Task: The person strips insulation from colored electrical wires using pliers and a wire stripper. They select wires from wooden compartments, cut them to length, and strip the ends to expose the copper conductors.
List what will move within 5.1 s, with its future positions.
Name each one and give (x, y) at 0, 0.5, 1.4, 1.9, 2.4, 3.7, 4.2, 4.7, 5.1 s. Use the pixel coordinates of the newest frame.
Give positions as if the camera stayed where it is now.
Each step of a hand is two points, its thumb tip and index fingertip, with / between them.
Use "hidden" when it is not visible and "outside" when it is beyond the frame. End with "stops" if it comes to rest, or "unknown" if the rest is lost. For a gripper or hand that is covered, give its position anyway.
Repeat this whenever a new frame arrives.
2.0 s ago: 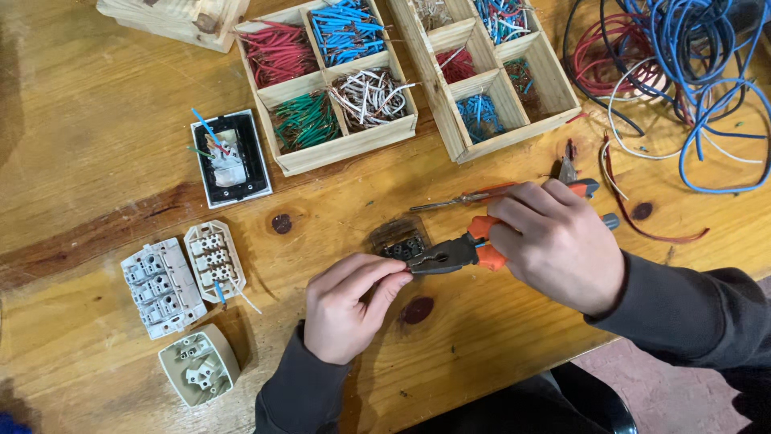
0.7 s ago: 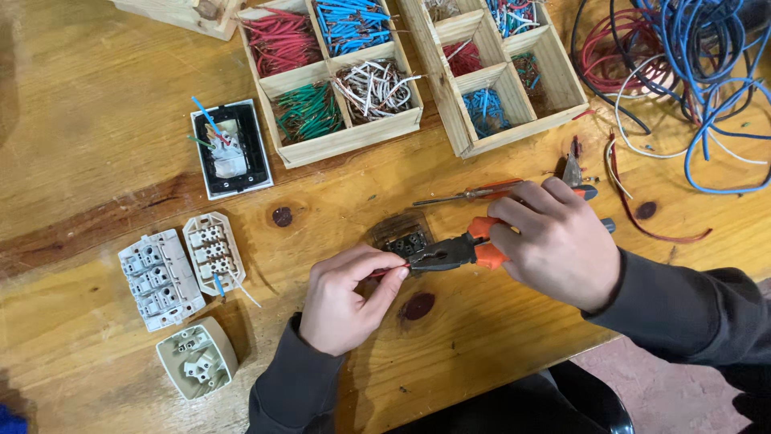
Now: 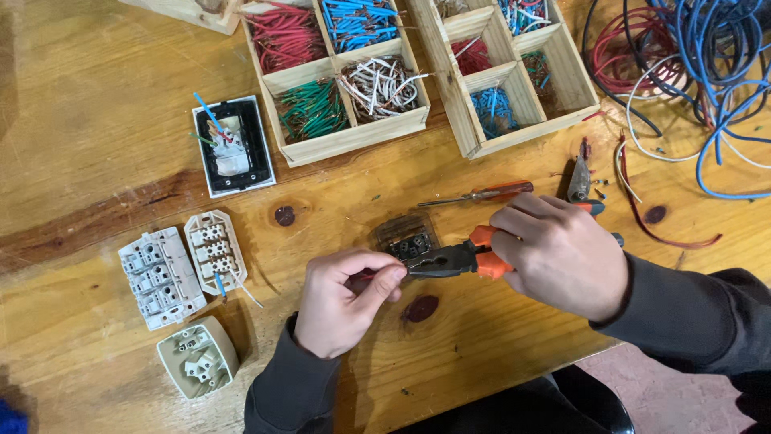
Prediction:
orange and black combination pliers: (488, 253) (488, 245) (490, 244) (553, 247) (641, 208) (631, 207) stops
short red wire piece: (377, 275) (377, 270) (377, 268) (391, 266) (436, 268) (419, 266) (421, 263) (422, 278) (435, 280)
left hand: (403, 271)/(405, 272) (404, 270)/(404, 267) (401, 263)/(402, 257) (410, 267)/(411, 261) (437, 273)/(442, 268) (428, 274)/(428, 269) (426, 265)/(422, 263) (412, 269)/(419, 265) (424, 273)/(423, 259)
right hand: (494, 260)/(494, 239) (505, 240)/(505, 236) (506, 243)/(494, 230) (545, 256)/(574, 254) (614, 218)/(641, 226) (436, 264)/(433, 266) (432, 260)/(426, 261) (438, 280)/(427, 274) (436, 290)/(436, 280)

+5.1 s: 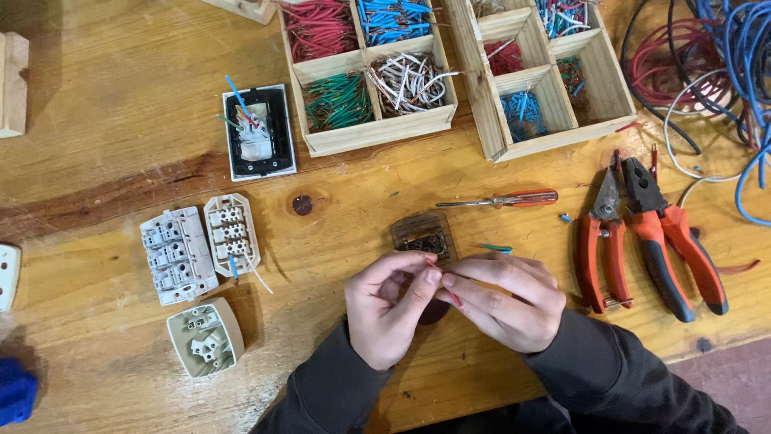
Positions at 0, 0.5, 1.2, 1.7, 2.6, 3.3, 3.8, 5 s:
short red wire piece: (445, 283) (446, 284) (477, 281) (474, 276) (470, 262) (463, 270) (490, 237) (499, 220)
smoky transparent electrical socket: (423, 240) (423, 240) (423, 240) (423, 240) (423, 240) (423, 240) (423, 240) (437, 251)
left hand: (434, 275)/(434, 261) (437, 275)/(436, 255) (442, 280)/(443, 263) (434, 283)/(440, 284) (442, 286)/(451, 291) (446, 294)/(449, 300) (416, 254)/(410, 248) (439, 261)/(431, 248)
right hand: (445, 293)/(446, 282) (448, 291)/(445, 277) (478, 287)/(469, 278) (458, 290)/(458, 282) (462, 278)/(450, 265) (458, 289)/(449, 280) (477, 250)/(465, 249) (495, 238)/(493, 221)

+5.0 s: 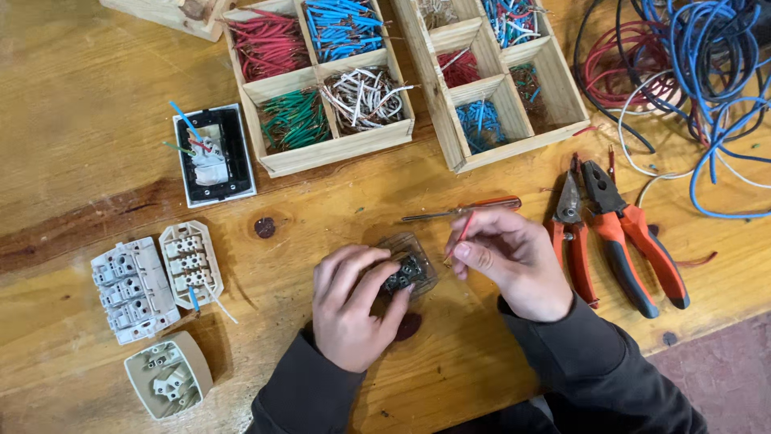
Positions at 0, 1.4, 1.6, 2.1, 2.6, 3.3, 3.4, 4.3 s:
short red wire piece: (463, 233) (465, 253) (471, 253) (473, 246) (441, 276) (437, 272) (435, 274) (433, 278)
smoky transparent electrical socket: (405, 266) (412, 284) (405, 292) (404, 285) (400, 274) (396, 272) stops
left hand: (406, 279)/(396, 266) (436, 309)/(381, 297) (443, 333)/(399, 255) (389, 277)/(387, 261) (375, 269)/(377, 237) (387, 276)/(376, 241) (385, 277)/(366, 238) (383, 277)/(376, 247)
right hand: (459, 252)/(457, 234) (459, 264)/(460, 256) (467, 266)/(463, 257) (465, 263)/(471, 250) (430, 293)/(430, 288) (421, 283)/(426, 278) stops

